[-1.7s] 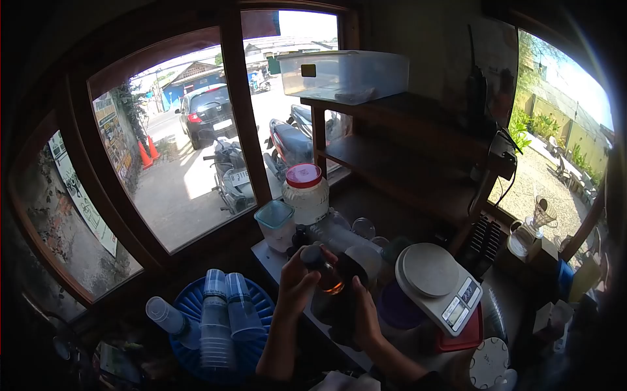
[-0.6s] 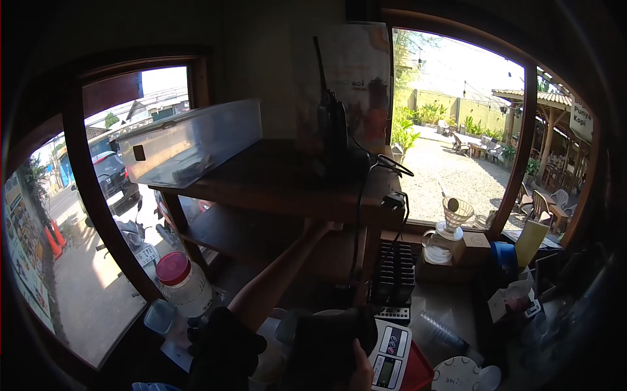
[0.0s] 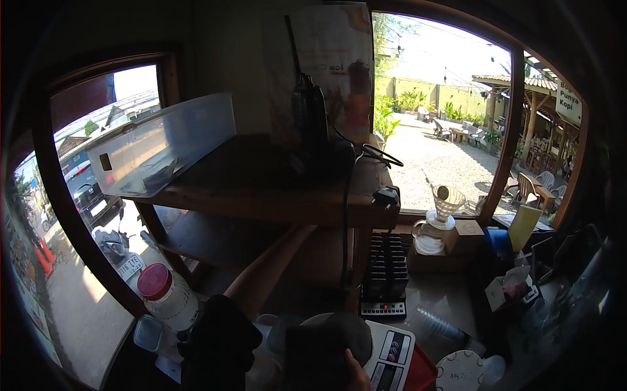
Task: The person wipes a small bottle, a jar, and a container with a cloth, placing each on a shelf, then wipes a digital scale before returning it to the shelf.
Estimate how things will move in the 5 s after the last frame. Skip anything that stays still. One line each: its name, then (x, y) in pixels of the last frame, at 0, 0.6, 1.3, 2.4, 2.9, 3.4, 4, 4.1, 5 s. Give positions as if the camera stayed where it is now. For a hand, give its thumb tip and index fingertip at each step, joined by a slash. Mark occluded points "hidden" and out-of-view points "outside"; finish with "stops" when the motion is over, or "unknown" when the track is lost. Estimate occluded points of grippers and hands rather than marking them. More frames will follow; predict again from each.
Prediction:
dark cleaning cloth: (326, 350) (325, 351) (280, 385) outside outside outside outside outside outside
right hand: (343, 361)/(332, 351) (346, 358)/(333, 349) (301, 388)/(296, 370) outside outside outside outside outside outside

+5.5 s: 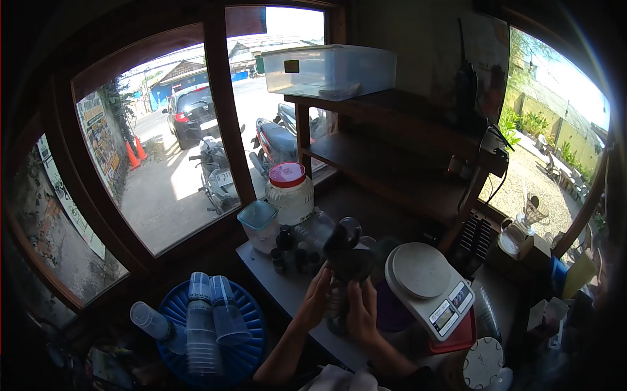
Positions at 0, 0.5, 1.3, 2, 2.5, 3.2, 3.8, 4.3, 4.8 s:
dark cleaning cloth: (348, 259) (331, 291) (398, 291) (416, 278) (417, 276) (416, 278) (391, 278) (341, 287) (346, 296)
small black-capped bottle with white label: (335, 293) (353, 268) (383, 221) hidden hidden hidden (442, 160) stops
left hand: (325, 269)/(341, 259) (298, 249)/(325, 253) (383, 206)/(384, 207) (443, 156)/(442, 153) (442, 163)/(440, 158) (444, 166)/(443, 158) (339, 188)/(340, 180) (276, 266)/(262, 254) (286, 268)/(271, 256)
right hand: (355, 279)/(342, 260) (341, 312)/(338, 298) (428, 295)/(420, 280) (439, 289)/(428, 281) (433, 299)/(427, 288) (424, 303)/(430, 288) (382, 304)/(412, 282) (367, 289)/(365, 280) (374, 294)/(369, 284)

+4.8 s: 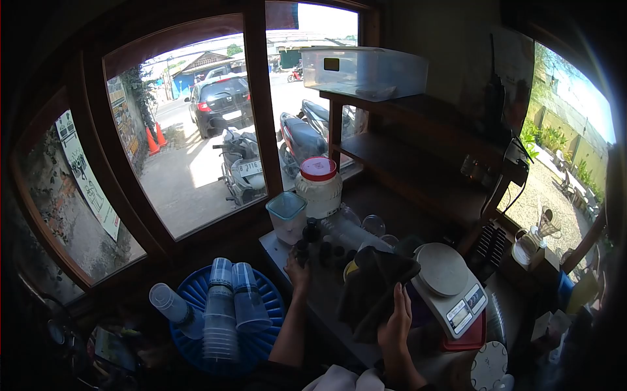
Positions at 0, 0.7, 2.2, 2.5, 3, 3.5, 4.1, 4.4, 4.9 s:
dark cleaning cloth: (372, 288) (347, 263) (364, 302) (350, 334) (341, 276) (370, 298) (374, 305) (399, 297) (391, 307)
small dark bottle with white label: (301, 254) hidden (347, 293) (344, 301) (348, 287) (351, 271) (360, 285) (364, 281) (401, 243)
left hand: (309, 260)/(295, 247) (349, 283)/(356, 273) (358, 306)/(344, 270) (353, 311)/(352, 289) (347, 296)/(345, 276) (328, 270)/(342, 253) (360, 298)/(362, 274) (370, 297)/(366, 268) (394, 251)/(391, 227)
right hand: (400, 288)/(395, 278) (352, 297)/(348, 275) (359, 300)/(357, 288) (354, 291)/(343, 292) (338, 310)/(337, 286) (403, 283)/(383, 281) (374, 284)/(366, 285) (399, 288)/(398, 284) (402, 313)/(404, 281)

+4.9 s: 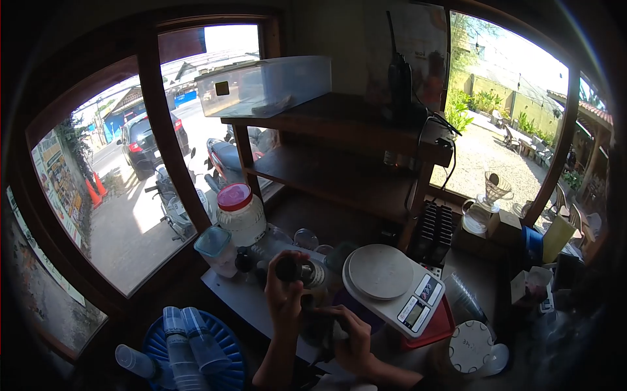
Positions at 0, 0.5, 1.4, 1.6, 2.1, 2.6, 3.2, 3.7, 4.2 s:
dark cleaning cloth: (321, 330) (373, 293) (366, 277) (366, 276) (366, 276) (360, 286) (309, 308) (293, 313) (310, 299)
small dark bottle with white label: (302, 272) (370, 181) hidden hidden hidden hidden (370, 154) stops
small dark bottle with cream label: hidden hidden hidden hidden hidden hidden (258, 279) (257, 281) (245, 279)
left hand: (298, 280)/(294, 253) (372, 170)/(372, 170) (377, 152)/(371, 144) (379, 149)/(373, 140) (381, 151)/(375, 142) (374, 166)/(370, 151) (243, 280)/(240, 275) (265, 286)/(257, 276) (243, 281)/(248, 274)
right hand: (337, 333)/(326, 304) (392, 282)/(396, 261) (382, 289)/(379, 265) (382, 288)/(378, 266) (380, 289)/(376, 266) (380, 288)/(376, 264) (325, 291)/(325, 298) (302, 309)/(301, 299) (333, 294)/(331, 282)

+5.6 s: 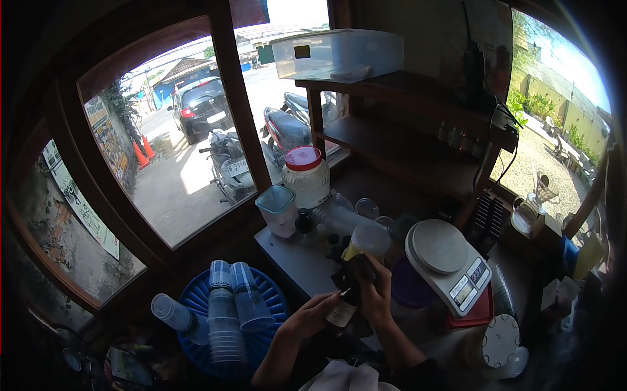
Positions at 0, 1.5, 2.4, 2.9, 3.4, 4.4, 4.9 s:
dark cleaning cloth: (358, 279) (349, 283) (378, 287) (440, 261) (430, 266) stops
small dark bottle with cream label: (344, 307) (328, 275) (331, 232) (438, 152) hidden hidden hidden
left hand: (330, 297)/(353, 301) (339, 288)/(334, 261) (310, 235)/(325, 224) (433, 151)/(432, 148) (437, 123)/(433, 121) (438, 127)/(433, 118) (409, 145)/(408, 138)
right hand: (358, 268)/(353, 270) (349, 272)/(341, 271) (379, 282)/(380, 261) (469, 242)/(462, 225) (447, 259)/(445, 250) (445, 265)/(438, 259) (450, 249)/(446, 229)

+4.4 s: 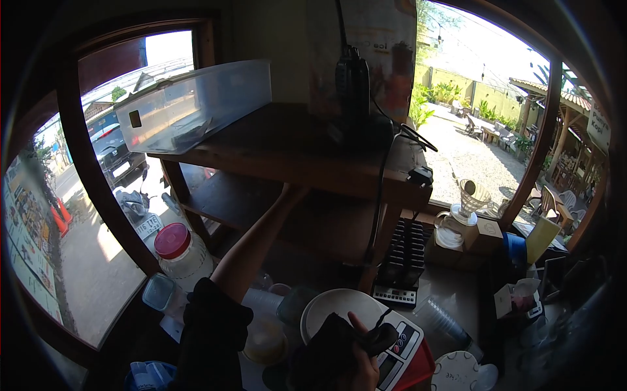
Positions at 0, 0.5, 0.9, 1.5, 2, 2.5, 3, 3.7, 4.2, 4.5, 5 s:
dark cleaning cloth: (335, 352) (322, 371) (289, 383) outside (263, 386) (208, 377) (235, 382) outside (285, 378) (214, 379) (288, 380)
small clear black-capped bottle: (224, 340) (224, 340) (224, 340) (224, 340) (195, 350) hidden hidden (215, 388) (206, 382) (218, 384) (238, 388)
left hand: (320, 168)/(313, 156) (244, 257)/(248, 236) (199, 342)/(191, 330) (241, 351)/(228, 339) (191, 352)/(191, 339) (218, 376)/(226, 355) outside/(232, 368) outside/(218, 372) (198, 385)/(205, 360) (224, 367)/(232, 349) (218, 377)/(241, 367)
right hand: (352, 349)/(345, 338) (344, 355)/(336, 329) (288, 374)/(282, 352) outside/(254, 380) (278, 369)/(286, 360) outside outside/(239, 364) outside/(235, 372) (300, 375)/(302, 358) outside/(209, 389) (311, 384)/(287, 373)

